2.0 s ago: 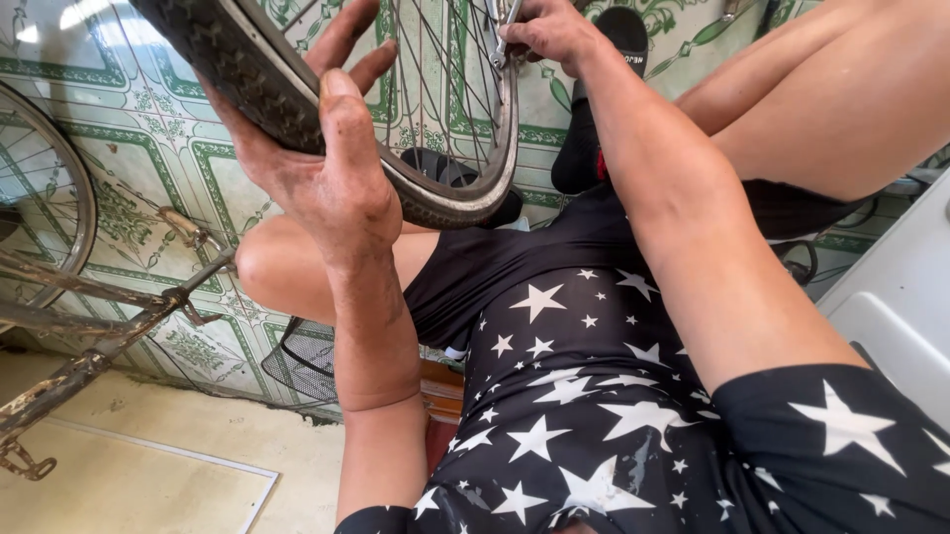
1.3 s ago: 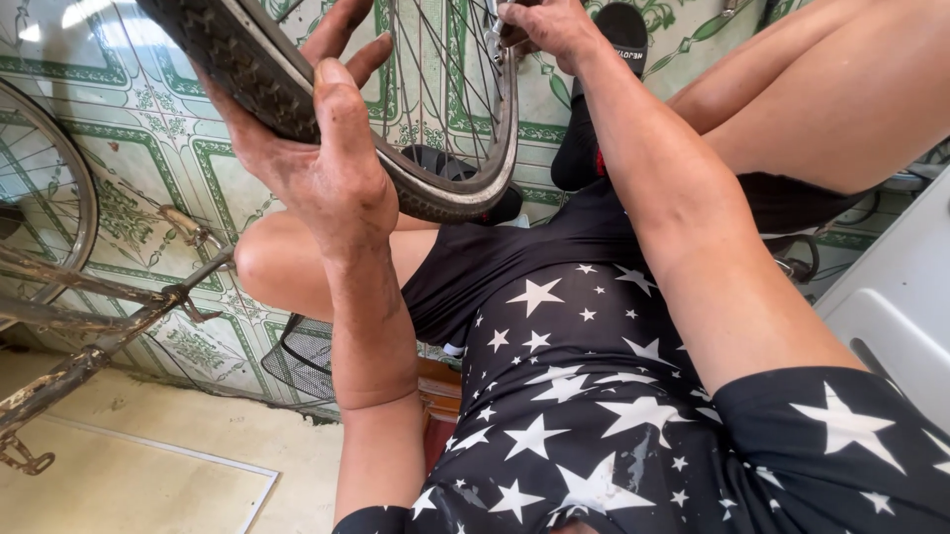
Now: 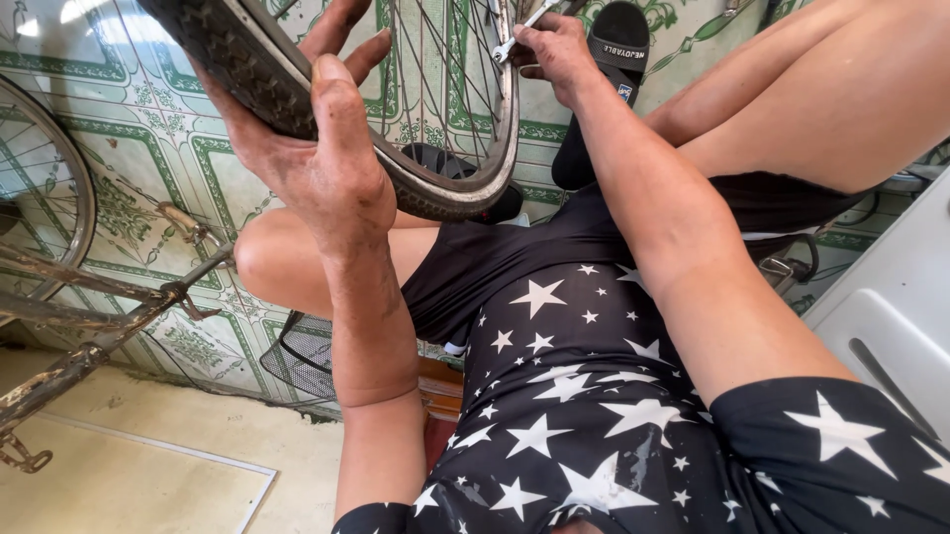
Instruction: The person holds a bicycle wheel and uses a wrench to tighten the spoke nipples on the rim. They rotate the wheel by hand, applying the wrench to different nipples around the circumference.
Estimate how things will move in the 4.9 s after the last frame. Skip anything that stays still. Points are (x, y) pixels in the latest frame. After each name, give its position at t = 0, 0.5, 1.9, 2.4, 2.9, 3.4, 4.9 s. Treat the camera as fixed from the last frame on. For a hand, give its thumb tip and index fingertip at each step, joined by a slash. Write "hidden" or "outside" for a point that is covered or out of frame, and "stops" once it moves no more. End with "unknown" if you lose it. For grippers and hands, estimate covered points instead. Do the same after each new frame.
small silver wrench: (527, 24) (512, 16) (506, 15) (539, 21) (535, 43) stops
right hand: (517, 27)/(515, 31) (519, 0)/(522, 11) (501, 17)/(500, 22) (529, 24)/(530, 28) (523, 44)/(521, 43) stops

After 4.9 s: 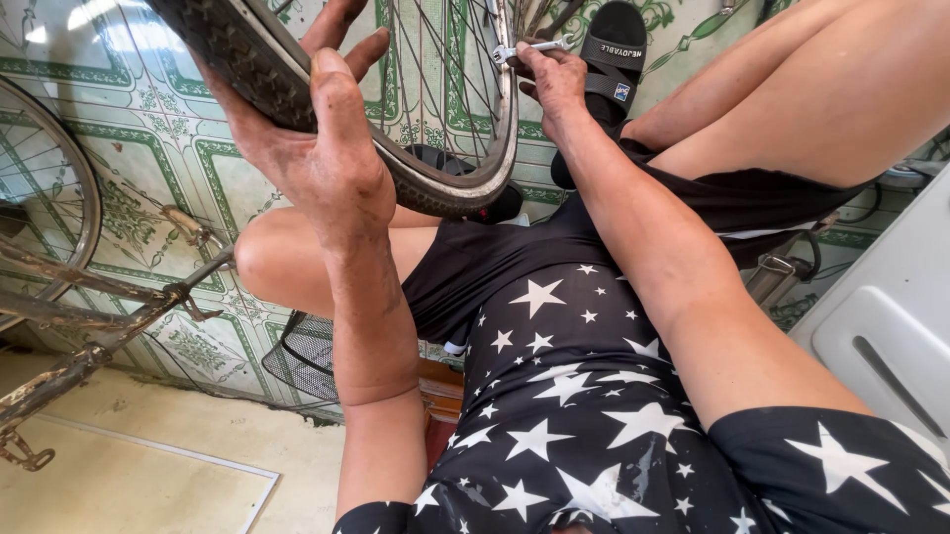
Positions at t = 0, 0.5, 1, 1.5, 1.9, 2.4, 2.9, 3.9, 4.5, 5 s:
small silver wrench: (533, 47) (533, 48) (531, 29) (504, 26) (533, 33) (532, 47) (521, 25) (530, 44) (530, 40) (521, 21)
right hand: (522, 49)/(519, 48) (520, 49)/(518, 54) (517, 33)/(517, 39) (507, 15)/(513, 32) (523, 36)/(521, 37) (519, 49)/(516, 54) (514, 30)/(512, 33) (518, 45)/(514, 47) (520, 42)/(516, 44) (513, 23)/(511, 25)

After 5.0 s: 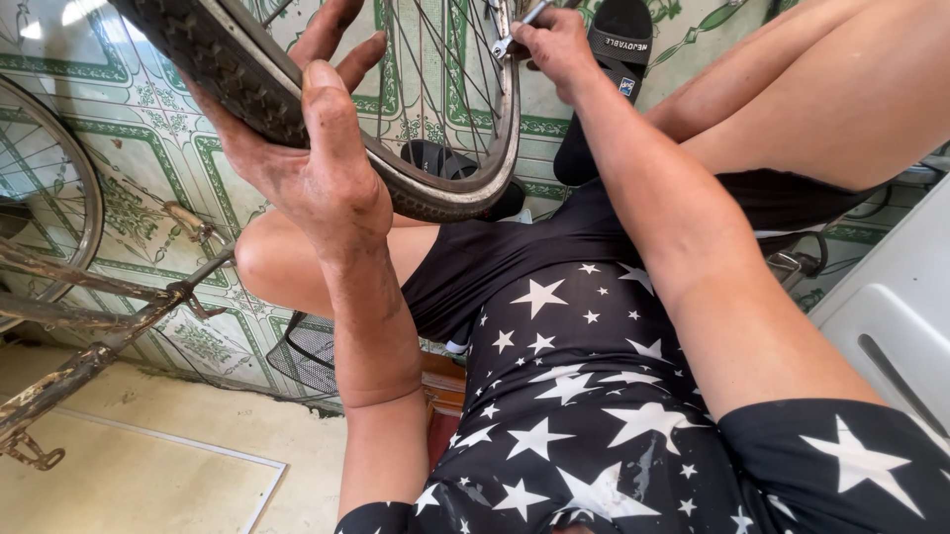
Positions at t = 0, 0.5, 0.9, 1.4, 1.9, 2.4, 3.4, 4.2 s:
small silver wrench: (522, 22) (506, 21) (533, 32) (534, 33) (530, 20) (504, 21) (537, 39) (507, 16)
right hand: (515, 25)/(512, 26) (510, 14)/(510, 26) (522, 37)/(519, 34) (522, 37)/(519, 39) (519, 27)/(515, 30) (503, 11)/(503, 29) (524, 41)/(522, 47) (504, 18)/(506, 30)

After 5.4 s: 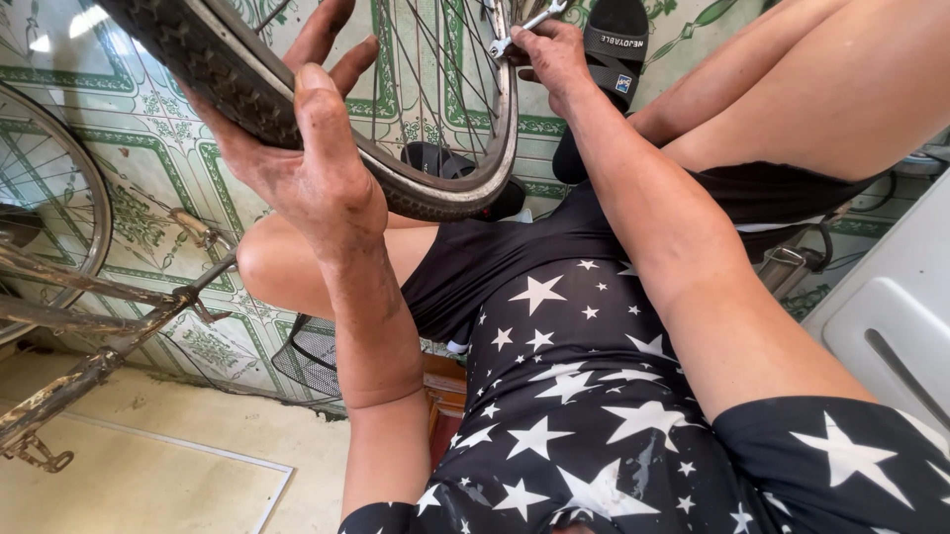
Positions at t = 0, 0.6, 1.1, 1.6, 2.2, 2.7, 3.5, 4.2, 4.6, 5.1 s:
small silver wrench: (527, 25) (504, 15) (533, 20) (530, 22) (500, 18) (527, 18) (533, 33) (500, 13) (516, 13) (532, 25)
right hand: (515, 32)/(514, 34) (500, 20)/(500, 28) (522, 23)/(519, 27) (518, 27)/(515, 29) (500, 12)/(500, 30) (518, 21)/(515, 25) (519, 37)/(517, 38) (495, 19)/(497, 19) (520, 6)/(518, 12) (518, 29)/(515, 33)

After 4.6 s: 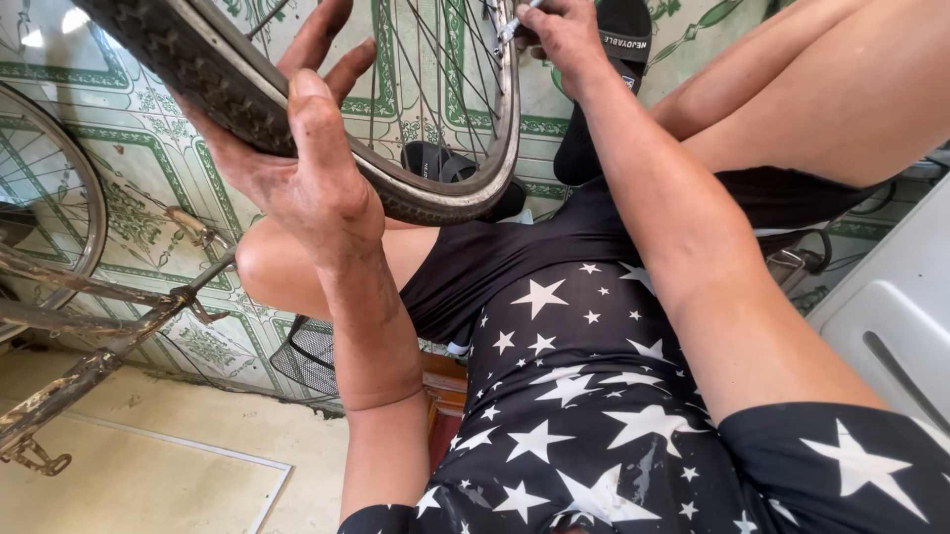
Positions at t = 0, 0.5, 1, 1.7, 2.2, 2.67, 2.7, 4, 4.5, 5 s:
small silver wrench: (518, 18) (535, 29) (529, 30) (504, 22) (537, 29) stops
right hand: (523, 10)/(520, 17) (521, 34)/(518, 37) (519, 34)/(517, 37) (508, 19)/(517, 38) (525, 32)/(522, 37) (520, 35)/(517, 39) stops

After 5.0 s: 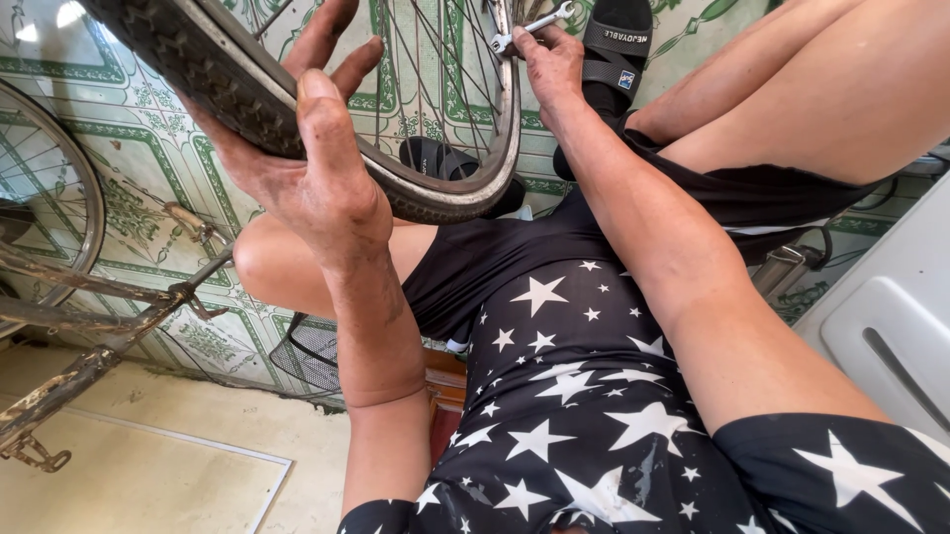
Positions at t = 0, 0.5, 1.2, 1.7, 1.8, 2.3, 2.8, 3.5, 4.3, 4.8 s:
small silver wrench: (533, 27) (506, 18) (538, 23) (535, 32) (533, 32) (524, 16) (504, 17) (537, 29) (524, 17) (506, 16)
right hand: (518, 33)/(515, 32) (504, 22)/(509, 25) (523, 31)/(521, 33) (522, 35)/(520, 41) (519, 35)/(518, 41) (517, 19)/(516, 23) (512, 1)/(511, 4) (521, 34)/(521, 36) (514, 20)/(512, 20) (514, 2)/(520, 19)

